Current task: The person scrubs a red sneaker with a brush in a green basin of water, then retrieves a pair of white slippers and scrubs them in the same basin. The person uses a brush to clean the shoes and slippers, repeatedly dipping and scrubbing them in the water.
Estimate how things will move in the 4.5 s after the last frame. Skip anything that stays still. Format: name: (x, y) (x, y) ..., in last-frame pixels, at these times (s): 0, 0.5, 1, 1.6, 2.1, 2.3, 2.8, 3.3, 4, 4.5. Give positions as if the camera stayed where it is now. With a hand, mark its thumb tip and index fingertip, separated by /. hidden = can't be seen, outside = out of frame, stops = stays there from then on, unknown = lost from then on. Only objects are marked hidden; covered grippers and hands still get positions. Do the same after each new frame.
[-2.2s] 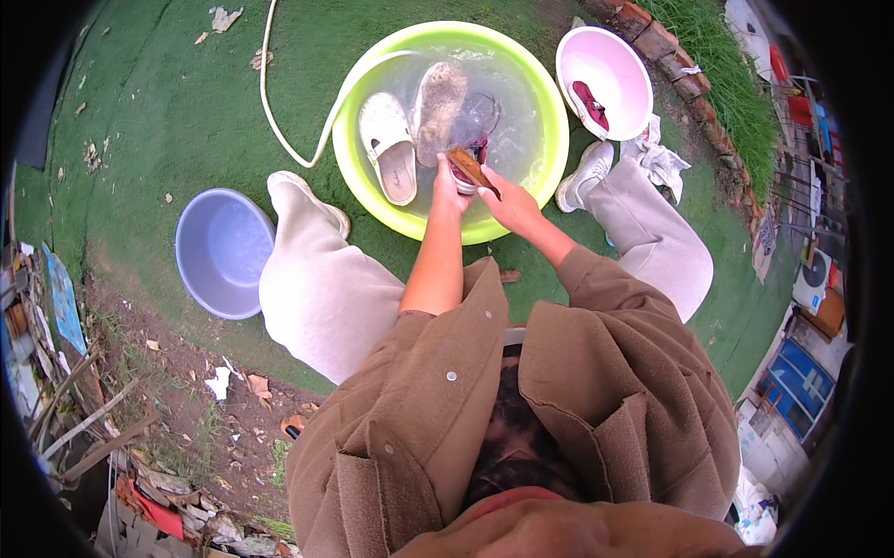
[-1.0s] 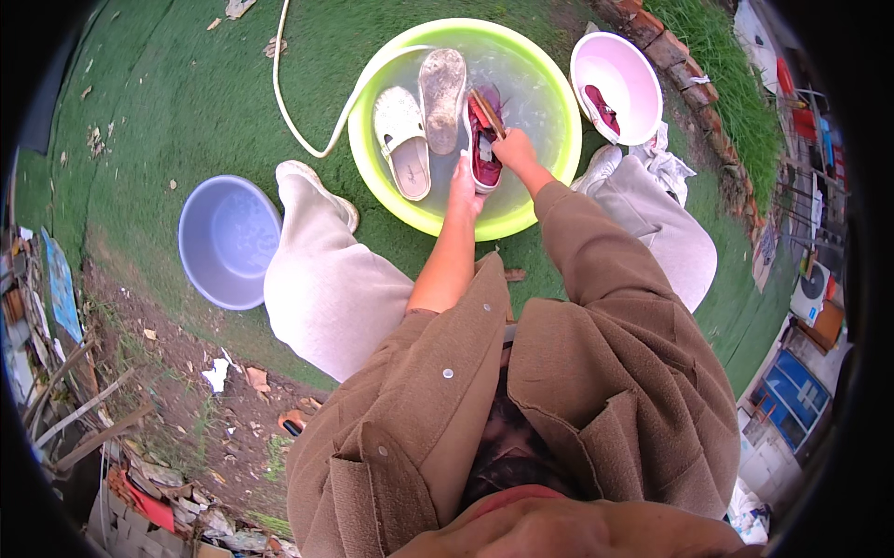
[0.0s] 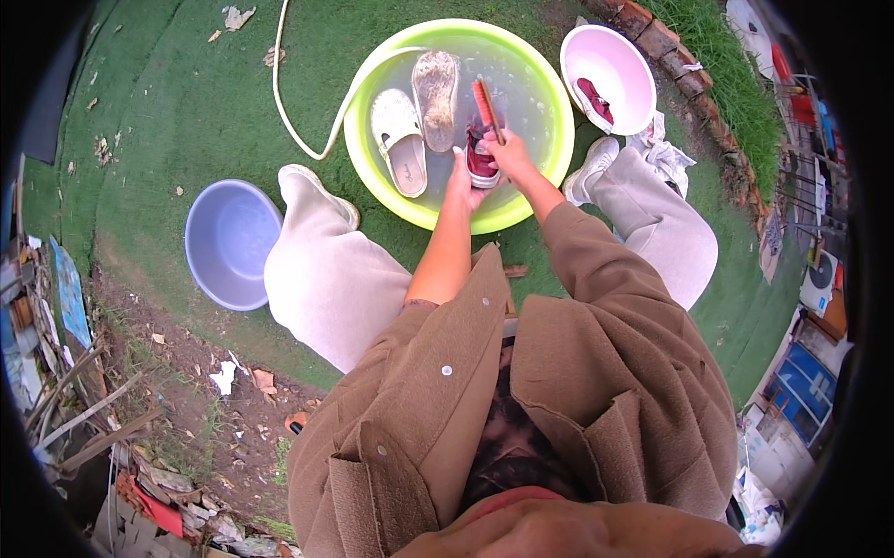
red sneaker: (482, 155) (489, 156) (475, 155) (474, 154) (481, 138) (479, 143) (487, 156) (468, 153) (459, 149) (474, 171)
wooden scrub brush with red bristles: (487, 109) (504, 101) (487, 171) (488, 155) (486, 156) (484, 141) (487, 124) (483, 132) (491, 132) (481, 128)
left hand: (454, 147)/(483, 146) (485, 155)/(479, 149) (454, 151)/(464, 151) (459, 148)/(461, 143) (454, 146)/(475, 143) (458, 150)/(477, 148) (490, 171)/(482, 151) (447, 147)/(471, 145) (446, 143)/(466, 137) (478, 182)/(479, 162)
right hand: (483, 143)/(484, 140) (502, 131)/(505, 125) (499, 189)/(505, 173) (497, 169)/(506, 153) (503, 178)/(505, 153) (499, 163)/(503, 142) (501, 140)/(504, 123) (489, 144)/(497, 140) (479, 149)/(484, 142) (480, 165)/(492, 148)

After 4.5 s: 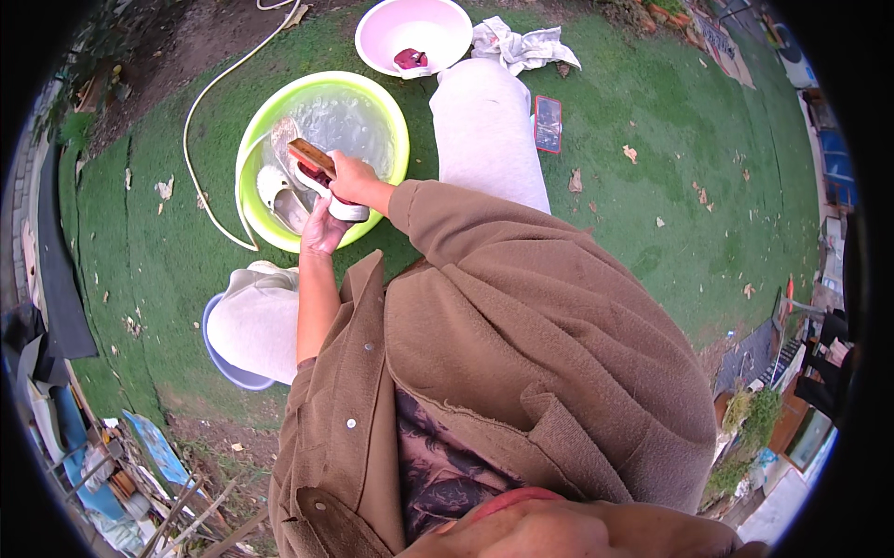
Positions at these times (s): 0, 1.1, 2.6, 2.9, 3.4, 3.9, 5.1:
red sneaker: (327, 190) (350, 201) (368, 196) (369, 193) (364, 190) (367, 187) (322, 165)
wooden scrub brush with red bristles: (314, 158) (325, 168) (330, 163) (343, 154) (335, 178) (346, 148) hidden
left hand: (328, 195)/(333, 180) (340, 193)/(350, 190) (336, 186)/(360, 175) (337, 185)/(363, 174) (336, 187)/(354, 173) (341, 177)/(361, 167) (341, 180)/(295, 177)
right hand: (332, 182)/(337, 163) (345, 185)/(350, 171) (348, 171)/(354, 162) (363, 161)/(366, 147) (362, 173)/(364, 163) (364, 150)/(375, 143) (355, 180)/(356, 163)

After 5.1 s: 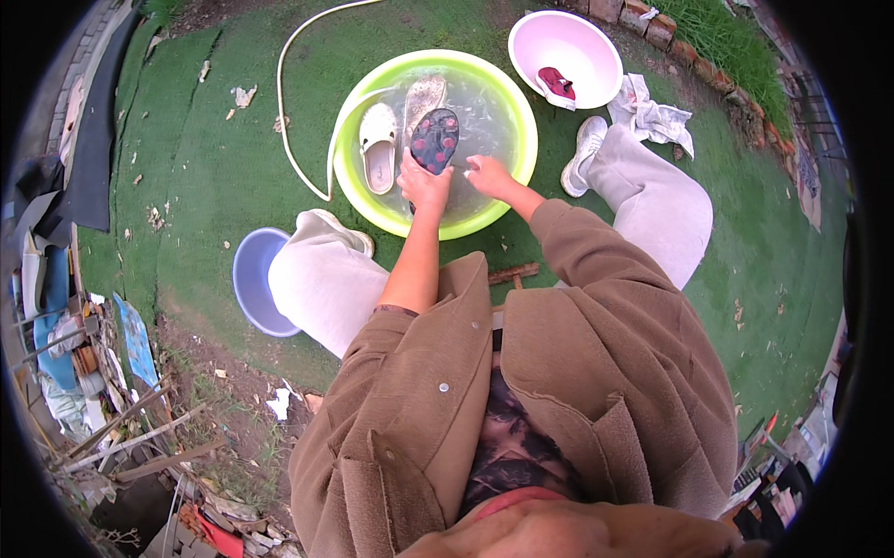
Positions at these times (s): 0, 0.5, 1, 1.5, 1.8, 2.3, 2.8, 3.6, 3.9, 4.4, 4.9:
red sneaker: (433, 145) (403, 160) (465, 84) (531, 63) stops
wooden scrub brush with red bristles: hidden (480, 200) (480, 200) (480, 200) (467, 199) (463, 211) (460, 208) (445, 183) (444, 189) (455, 187) (469, 174)
left hand: (450, 171)/(404, 148) (422, 158)/(383, 158) (408, 174)/(393, 177) (407, 198)/(398, 195) (418, 198)/(407, 193) (414, 203)/(404, 196) (427, 209)/(418, 197) (429, 182)/(419, 160) (428, 172)/(418, 154) (417, 160)/(417, 153) (416, 175)/(399, 173)
right hand: (463, 176)/(467, 159) (417, 218)/(433, 172) (454, 108)/(468, 96) (475, 100)/(488, 95) (436, 186)/(437, 175) (450, 200)/(450, 199) (443, 215)/(446, 196) (416, 185)/(422, 163) (424, 182)/(428, 154) (442, 198)/(450, 178) (455, 187)/(469, 183)

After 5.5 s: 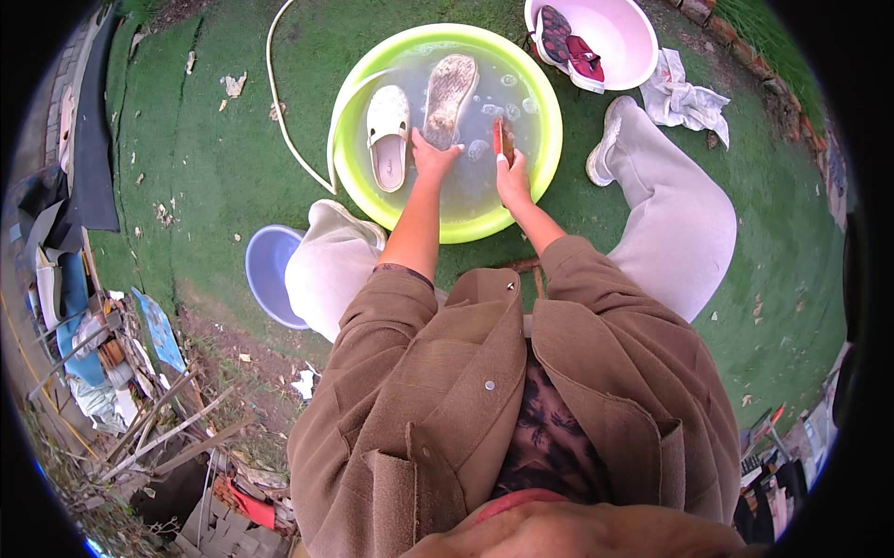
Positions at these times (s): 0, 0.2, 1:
wooden scrub brush with red bristles: (503, 141) (502, 146) (447, 191)
white slipper with dirty sole: (448, 100) (446, 101) (443, 158)
left hand: (459, 148)/(413, 131) (457, 148)/(421, 132) (420, 181)/(441, 168)
right hand: (500, 155)/(515, 149) (498, 152)/(506, 150) (464, 209)/(464, 186)

